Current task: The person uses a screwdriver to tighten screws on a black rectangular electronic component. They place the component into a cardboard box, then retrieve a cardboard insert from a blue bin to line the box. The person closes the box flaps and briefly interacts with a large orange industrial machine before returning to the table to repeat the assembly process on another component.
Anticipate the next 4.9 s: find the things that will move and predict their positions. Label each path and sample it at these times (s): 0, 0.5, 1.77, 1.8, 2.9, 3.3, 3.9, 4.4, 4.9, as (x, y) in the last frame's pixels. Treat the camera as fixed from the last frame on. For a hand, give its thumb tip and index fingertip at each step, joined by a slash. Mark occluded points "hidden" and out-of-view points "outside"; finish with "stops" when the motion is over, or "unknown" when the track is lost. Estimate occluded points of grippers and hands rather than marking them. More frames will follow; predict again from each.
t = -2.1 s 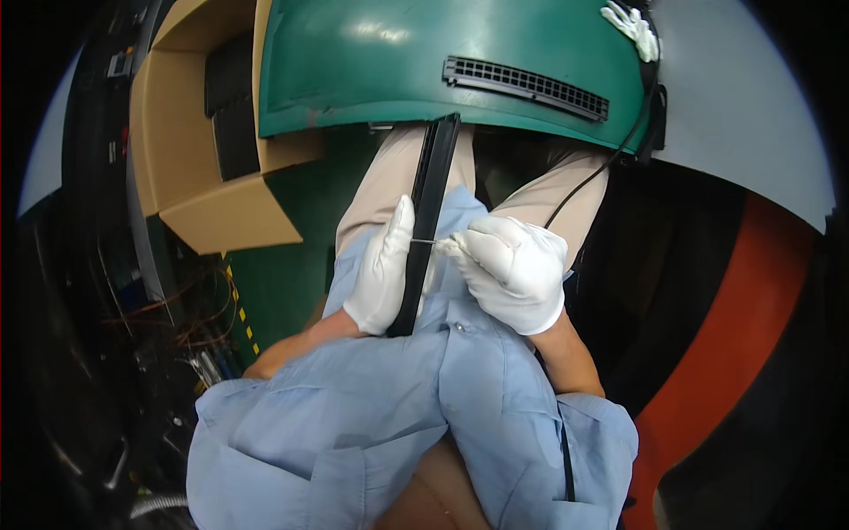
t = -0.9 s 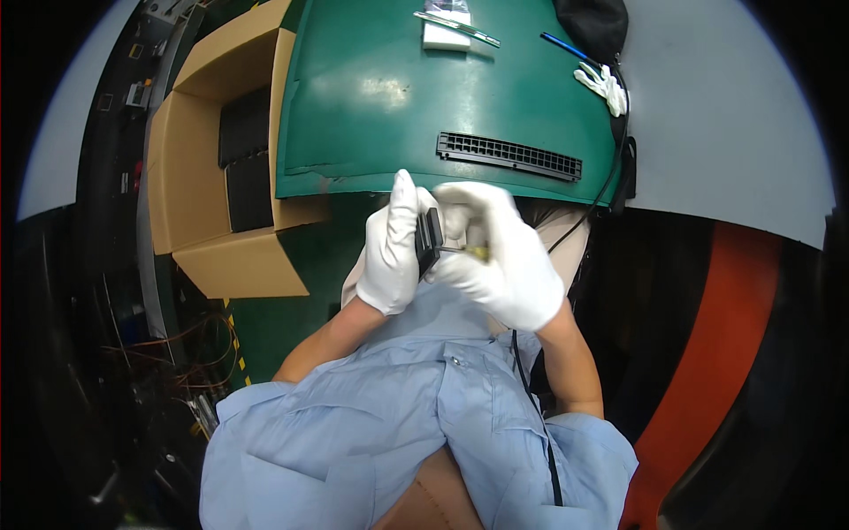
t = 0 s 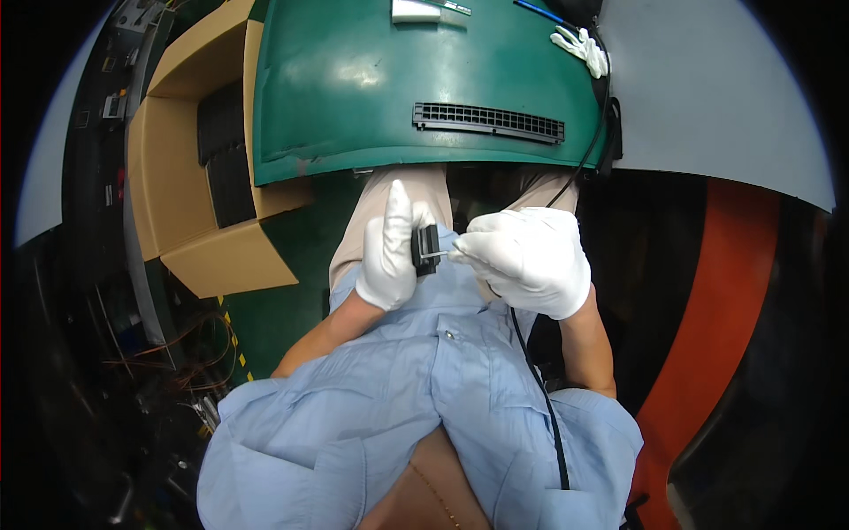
black plastic vent grille: (424, 249) (452, 235) (375, 182) (372, 182) (405, 251) (419, 222) (409, 232) (420, 248) (356, 232)
yellow-handled screwdriver: (454, 253) (496, 252) (400, 302) (399, 304) (442, 158) (437, 180) (430, 212) (447, 241) (439, 224)
left hand: (388, 183)/(421, 254) (496, 258)/(486, 157) (367, 116)/(400, 132) (363, 116)/(396, 131) (373, 212)/(393, 274) (385, 196)/(414, 208) (373, 167)/(406, 230) (396, 186)/(414, 245) (300, 145)/(350, 221)
right hand: (474, 259)/(468, 244) (442, 255)/(459, 247) (427, 290)/(418, 280) (428, 294)/(420, 284) (463, 171)/(461, 163) (442, 149)/(437, 127) (456, 218)/(444, 206) (474, 247)/(461, 231) (423, 233)/(427, 186)

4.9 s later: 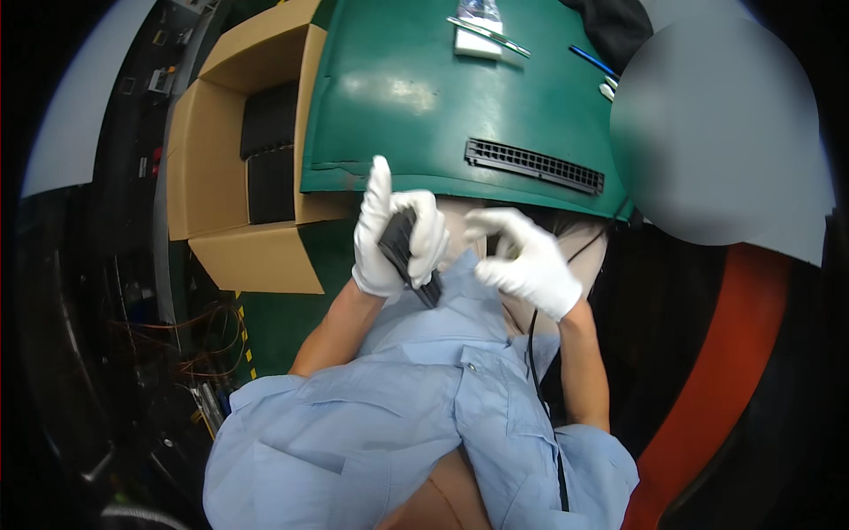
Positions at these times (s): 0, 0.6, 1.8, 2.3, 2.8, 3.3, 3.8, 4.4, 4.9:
black plastic vent grille: (406, 256) (388, 113) (383, 101) stops
black plastic vent grille: (536, 166) (536, 166) (510, 204) (437, 196) (445, 215) (441, 214) (434, 206) (443, 269) (457, 285)
yellow-handled screwdriver: (483, 259) (475, 243) (585, 255) (468, 288) (458, 226) (450, 283) (451, 308) (465, 283) (506, 218)
left hand: (366, 163)/(405, 245) (391, 64)/(388, 87) (451, 174)/(502, 172) (441, 140)/(445, 147) (457, 158)/(483, 184) (457, 159)/(470, 183) (451, 148)/(462, 173) (421, 221)/(451, 271) (436, 244)/(460, 294)
right hand: (468, 266)/(476, 221) (451, 242)/(450, 251) (591, 223)/(547, 239) (442, 259)/(463, 239) (475, 235)/(478, 224) (465, 287)/(467, 277) (461, 309)/(465, 298) (476, 290)/(484, 281) (513, 227)/(527, 225)

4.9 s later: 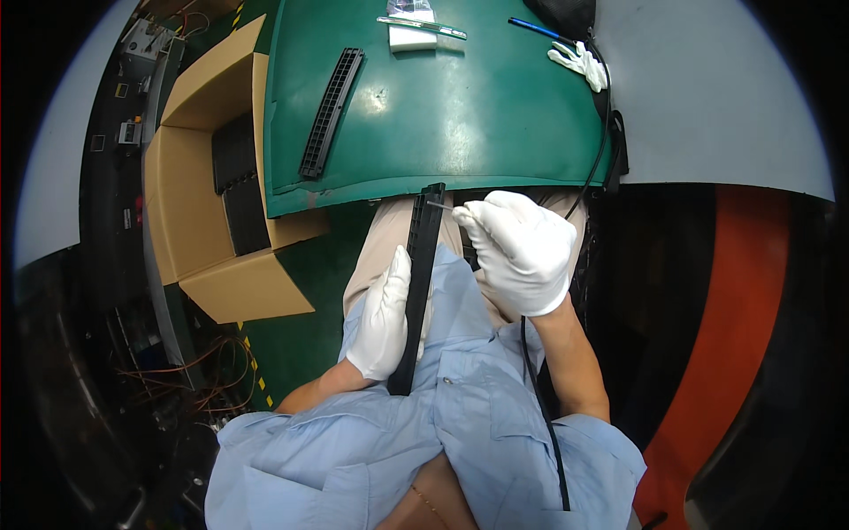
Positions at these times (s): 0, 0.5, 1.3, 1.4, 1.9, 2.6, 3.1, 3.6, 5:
black plastic vent grille: (418, 286) (420, 266) (426, 268) (429, 268) (435, 290) (397, 192) (396, 219) (388, 209) (414, 236)
yellow-handled screwdriver: (454, 209) (509, 195) (447, 257) (449, 276) (457, 258) (479, 301) (411, 240) (422, 317) hidden
left hand: (389, 249)/(425, 295) (387, 231)/(428, 248) (394, 205)/(425, 268) (400, 209)/(429, 271) (375, 235)/(440, 273) (340, 139)/(330, 123) (399, 147)/(421, 157) (382, 143)/(409, 157) (393, 224)/(416, 212)
right hand: (464, 217)/(477, 212) (463, 188)/(474, 161) (471, 266)/(468, 252) (475, 281)/(469, 268) (477, 267)/(474, 251) (431, 266)/(444, 243) (428, 237)/(429, 234) (440, 323)/(427, 315) (424, 199)/(427, 156)

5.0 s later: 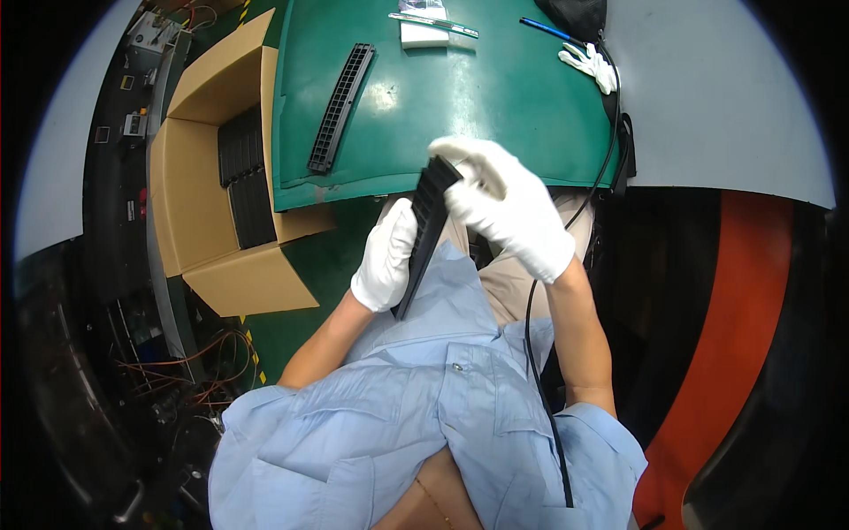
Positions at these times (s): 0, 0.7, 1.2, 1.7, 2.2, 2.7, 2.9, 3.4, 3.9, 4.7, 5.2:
black plastic vent grille: (340, 107) (340, 107) (340, 107) (340, 107) (340, 107) (345, 97) (337, 102) (390, 168) (428, 219) (386, 230) (385, 213)
black plastic vent grille: (426, 232) (428, 259) (440, 276) (362, 247) (354, 224) (444, 208) (454, 207) (455, 199) (450, 229) (392, 222) (395, 217)
yellow-handled screwdriver: hidden (448, 259) (459, 263) (477, 110) (521, 105) stops
left hand: (405, 219)/(426, 209) (392, 195)/(427, 259) (408, 205)/(437, 271) (283, 157)/(310, 215) (277, 152)/(283, 194) (349, 129)/(308, 113) (351, 138)/(319, 128) (335, 177)/(351, 146) (398, 191)/(418, 172) (415, 242)/(413, 221) (398, 236)/(370, 222)
right hand: (438, 196)/(441, 153) (475, 268)/(461, 252) (486, 270)/(472, 252) (473, 116)/(478, 110) (437, 161)/(427, 156) (448, 234)/(451, 235) (454, 226)/(458, 231) (470, 196)/(451, 210) (447, 229)/(432, 224) (418, 219)/(380, 196) (408, 186)/(379, 177)

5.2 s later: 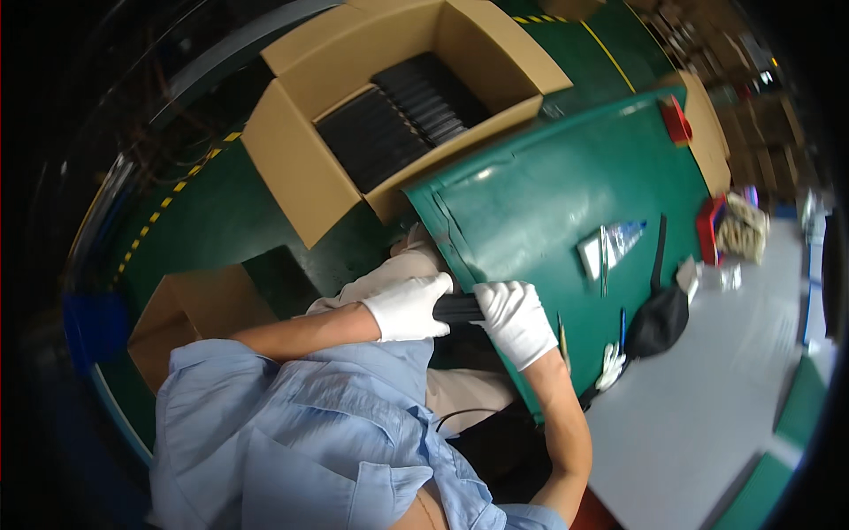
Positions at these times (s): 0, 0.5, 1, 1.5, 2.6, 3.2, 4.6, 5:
black plastic vent grille: (455, 305) (408, 96) (347, 95) (333, 108) hidden hidden hidden hidden
black plastic vent grille: (456, 314) (424, 101) (358, 101) (342, 111) hidden hidden hidden hidden
left hand: (444, 325)/(439, 293) (411, 91)/(397, 86) (358, 123)/(345, 112) (358, 125)/(342, 114) (374, 85)/(371, 92) (198, 328)/(199, 323) (215, 332)/(213, 337) (218, 335)/(215, 337)
right hand: (484, 311)/(483, 288) (457, 98)/(450, 91) (373, 80)/(366, 75) (354, 96)/(349, 93) (402, 89)/(400, 87) (448, 100)/(450, 99) (404, 106)/(411, 103) (395, 108)/(404, 104)

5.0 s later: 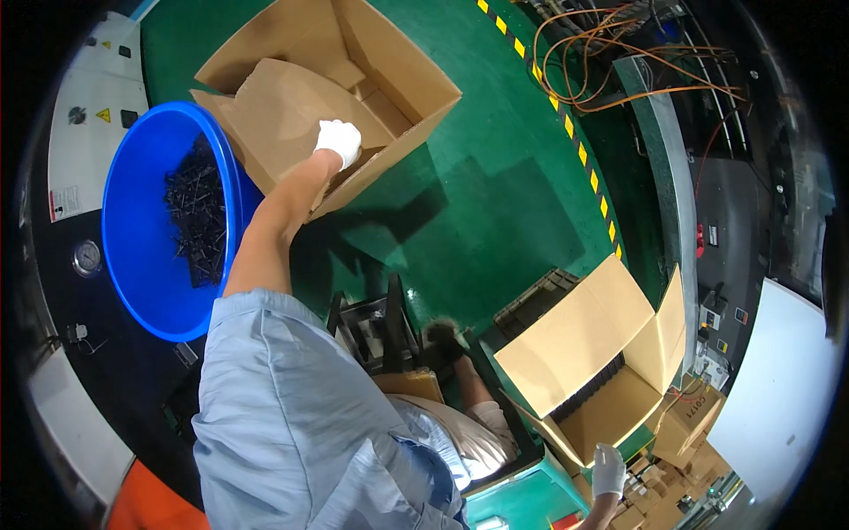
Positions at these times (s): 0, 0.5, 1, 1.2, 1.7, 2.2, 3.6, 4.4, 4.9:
flat cardboard insert sheet: (297, 122) (305, 114) (305, 115) (313, 109) (343, 73) (407, 61) (602, 417) (606, 428) (603, 414)
left hand: (351, 148)/(346, 138) (341, 133)/(333, 126) (332, 146)/(333, 140) (346, 136)/(344, 134) (346, 63)/(358, 60) (486, 175)/(490, 168) (558, 333)/(557, 325) (564, 375)/(562, 369) (522, 348)/(526, 345)
right hand: (600, 452)/(600, 448) (598, 447)/(598, 443) (598, 448)/(598, 443) (593, 448)/(592, 443) (585, 446)/(585, 441) (575, 319)/(590, 288) (551, 459)/(580, 461) (526, 420)/(555, 415) (584, 469)/(595, 468)

